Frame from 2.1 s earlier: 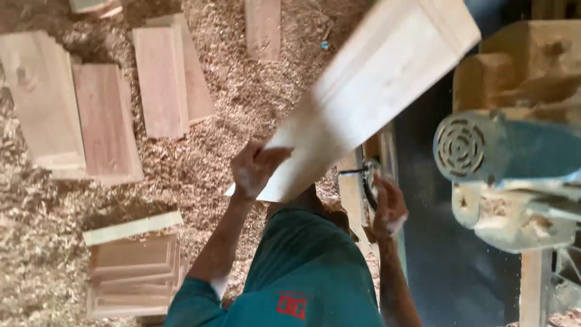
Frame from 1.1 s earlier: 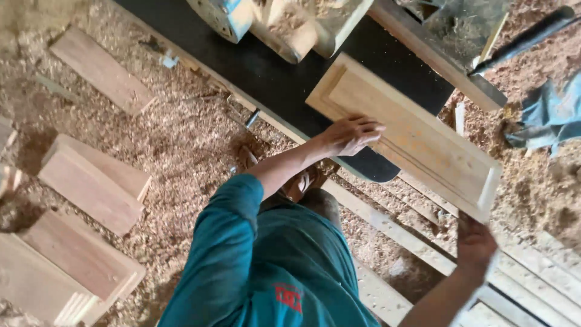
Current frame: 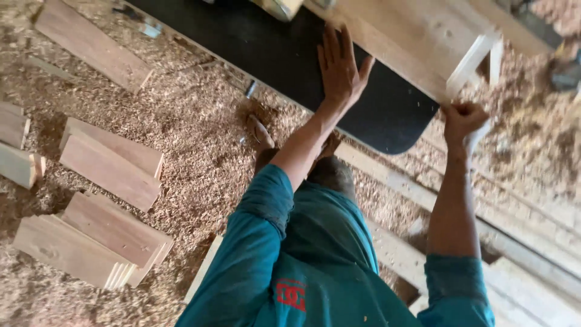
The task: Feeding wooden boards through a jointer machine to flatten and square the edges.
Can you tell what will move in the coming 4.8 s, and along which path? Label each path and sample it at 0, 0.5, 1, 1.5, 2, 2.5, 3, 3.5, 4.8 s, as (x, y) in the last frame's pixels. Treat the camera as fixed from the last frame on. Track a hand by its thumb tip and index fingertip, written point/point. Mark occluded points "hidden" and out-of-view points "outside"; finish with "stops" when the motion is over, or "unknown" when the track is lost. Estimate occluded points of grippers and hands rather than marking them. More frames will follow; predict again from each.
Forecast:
light wooden panel with profiled edges: (409, 35) (378, 2) outside outside outside outside outside outside outside
left hand: (376, 56)/(345, 27) (368, 100)/(369, 79) (367, 99)/(368, 78) (365, 101)/(368, 79) (215, 25)/(197, 3) outside outside outside outside
right hand: (444, 103)/(450, 105) (415, 83)/(421, 85) (384, 59)/(389, 63) (354, 37)/(360, 41) (364, 65)/(370, 72) (278, 40)/(286, 50) (282, 40)/(284, 49) (285, 38)/(289, 47) (276, 39)/(281, 47)

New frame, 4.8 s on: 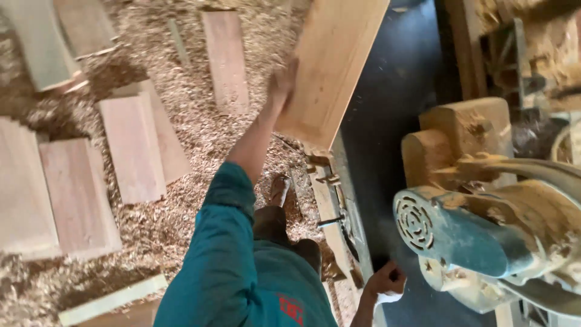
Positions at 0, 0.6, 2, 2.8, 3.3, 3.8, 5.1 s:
light wooden panel with profiled edges: (338, 59) (200, 215) outside stops
reddish-pink wooden board: (74, 195) (74, 195) (74, 195) (116, 203) (125, 156) (127, 147) (127, 147)
plain tan wooden board: hidden hidden hidden outside outside (28, 236) outside
left hand: (296, 61)/(297, 69) (225, 269)/(223, 258) (165, 298)/(169, 291) (127, 227)/(132, 225) (130, 211)/(130, 224) (121, 220)/(136, 229) outside
right hand: (397, 261)/(393, 265) (208, 324)/(201, 298) (218, 298)/(231, 279) (199, 256)/(211, 230) (199, 253)/(209, 228) (199, 250)/(207, 224) outside

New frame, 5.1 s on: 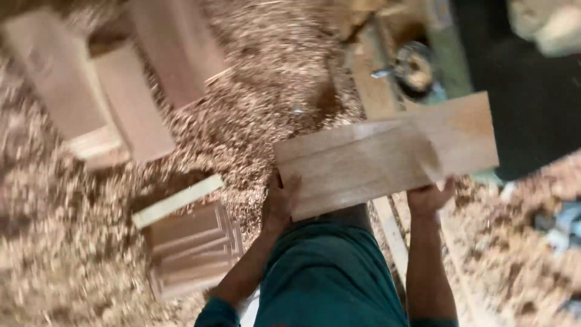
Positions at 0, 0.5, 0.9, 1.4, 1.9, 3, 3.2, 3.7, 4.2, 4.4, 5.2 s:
plain tan wooden board: (386, 156) outside outside outside outside outside outside outside outside outside (547, 75)
left hand: (303, 173)/(293, 163) (442, 145)/(428, 134) (449, 109)/(433, 104) (451, 79)/(426, 75) (439, 24)/(408, 32) outside outside outside outside outside (369, 127)/(350, 128)
right hand: (450, 166)/(439, 150) (476, 151)/(491, 146) (491, 116)/(509, 110) (459, 92)/(493, 85) (446, 57)/(483, 48) outside outside outside outside outside (427, 129)/(416, 135)

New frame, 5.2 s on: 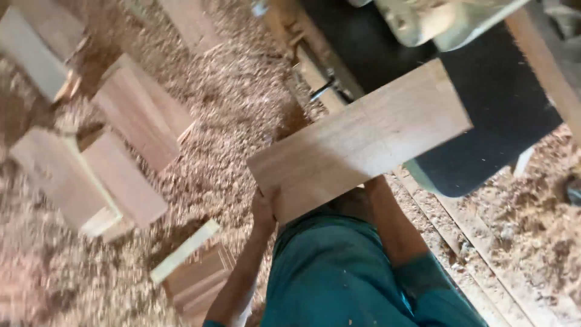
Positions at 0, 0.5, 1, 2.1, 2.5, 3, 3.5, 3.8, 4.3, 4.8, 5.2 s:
plain tan wooden board: (361, 141) (423, 106) (399, 77) (328, 26) outside outside outside outside (320, 48) (408, 117) (419, 92)
left hand: (276, 183)/(270, 181) (348, 155)/(345, 146) (330, 119)/(321, 118) (291, 60)/(286, 70) (273, 29)/(269, 42) outside/(253, 12) outside outside (306, 108)/(313, 104) (327, 163)/(327, 149) (341, 157)/(337, 150)
right hand: (363, 151)/(357, 157) (408, 146)/(441, 130) (385, 114)/(419, 97) (324, 71)/(364, 45) (312, 48)/(350, 22) (298, 23)/outside (297, 24)/outside (308, 18)/(330, 1) (341, 114)/(359, 67) (431, 153)/(462, 145) (410, 133)/(447, 111)

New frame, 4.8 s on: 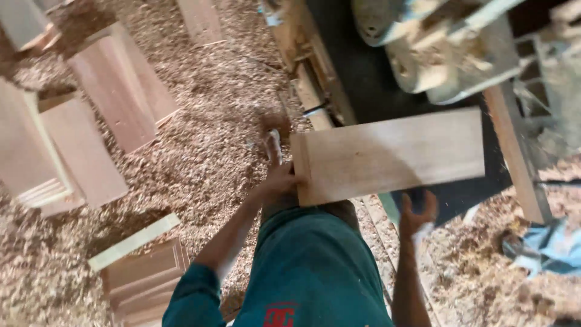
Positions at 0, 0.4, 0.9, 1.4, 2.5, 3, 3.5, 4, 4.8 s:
plain tan wooden board: (389, 156) (402, 137) (393, 109) (368, 79) (336, 12) outside outside (275, 29) (394, 185)
left hand: (307, 182)/(309, 168) (320, 179)/(318, 171) (318, 149)/(314, 149) (308, 125)/(307, 123) (288, 64)/(289, 63) (264, 2)/(265, 15) outside (237, 89)/(231, 89) (320, 234)/(330, 231)
right hand: (401, 193)/(428, 192) (386, 171)/(422, 160) (373, 142)/(407, 133) (335, 127)/(377, 111) (319, 64)/(356, 46) (416, 152)/(432, 154) unknown

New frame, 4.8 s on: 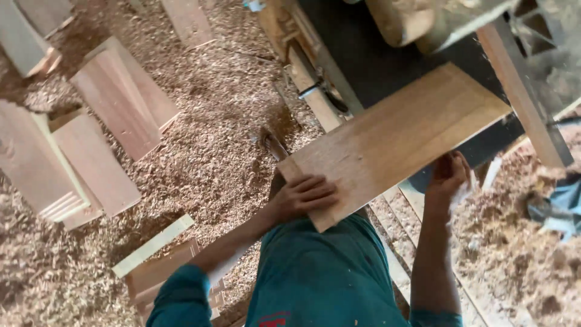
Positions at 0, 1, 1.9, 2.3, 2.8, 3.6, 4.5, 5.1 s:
plain tan wooden board: (395, 145) (399, 92) (342, 44) (326, 25) outside outside (296, 36) (413, 178)
left hand: (324, 204)/(333, 198) (317, 143)/(346, 135) (304, 60)/(295, 69) (292, 41)/(282, 55) (269, 12)/(269, 22) outside (296, 126)/(281, 108) (418, 267)/(422, 264)
right hand: (453, 159)/(454, 152) (399, 116)/(424, 105) (330, 84)/(369, 69) (320, 62)/(359, 45) (310, 28)/(347, 12) (290, 9)/outside (444, 86)/(473, 76) (446, 263)/(444, 258)

